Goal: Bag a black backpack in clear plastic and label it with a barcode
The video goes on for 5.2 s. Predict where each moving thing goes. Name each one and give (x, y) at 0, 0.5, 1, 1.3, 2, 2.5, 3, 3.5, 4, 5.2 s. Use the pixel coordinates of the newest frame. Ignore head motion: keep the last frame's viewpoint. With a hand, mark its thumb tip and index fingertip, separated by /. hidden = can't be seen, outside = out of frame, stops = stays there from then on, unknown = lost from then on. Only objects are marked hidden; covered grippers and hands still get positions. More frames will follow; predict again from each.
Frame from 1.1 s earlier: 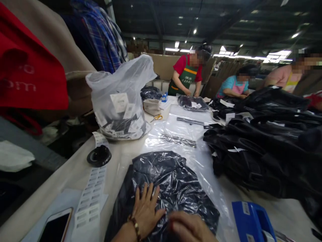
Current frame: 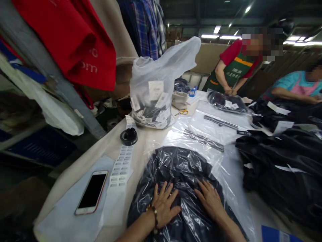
left hand: (178, 208)/(177, 191) (173, 190)/(170, 171) (173, 190)/(169, 171) (172, 190)/(170, 171) (112, 189)/(110, 184) (114, 200)/(108, 194) (110, 191)/(117, 185) (111, 186)/(119, 179) (115, 186)/(124, 180) (107, 179)/(113, 186)
right hand: (194, 192)/(196, 182) (183, 190)/(190, 178) (183, 191)/(189, 178) (184, 191)/(190, 178) (193, 197)/(185, 189) (195, 197)/(188, 189) (160, 183)/(161, 173) (114, 183)/(116, 173) (115, 183)/(118, 178) (114, 192)/(115, 189)

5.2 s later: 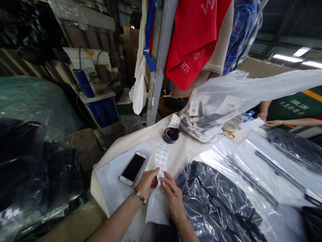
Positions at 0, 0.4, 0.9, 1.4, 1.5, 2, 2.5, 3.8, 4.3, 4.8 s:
small white barcode sticker: (161, 175) (162, 175) (171, 183) (192, 211) (195, 217) (205, 224) (224, 205) (218, 206) (220, 206) (221, 205)
left hand: (161, 169)/(160, 176) (161, 171)/(158, 179) (151, 167)/(150, 173) (196, 204)/(188, 208) (201, 210)/(192, 213) (207, 221)/(200, 225) (227, 204)/(220, 205) (219, 204)/(216, 204) (223, 205)/(217, 204) (219, 201)/(219, 203)
right hand: (163, 184)/(160, 180) (164, 185)/(161, 181) (173, 187)/(174, 178) (195, 214)/(200, 206) (199, 219)/(204, 211) outside outside/(211, 218) stops

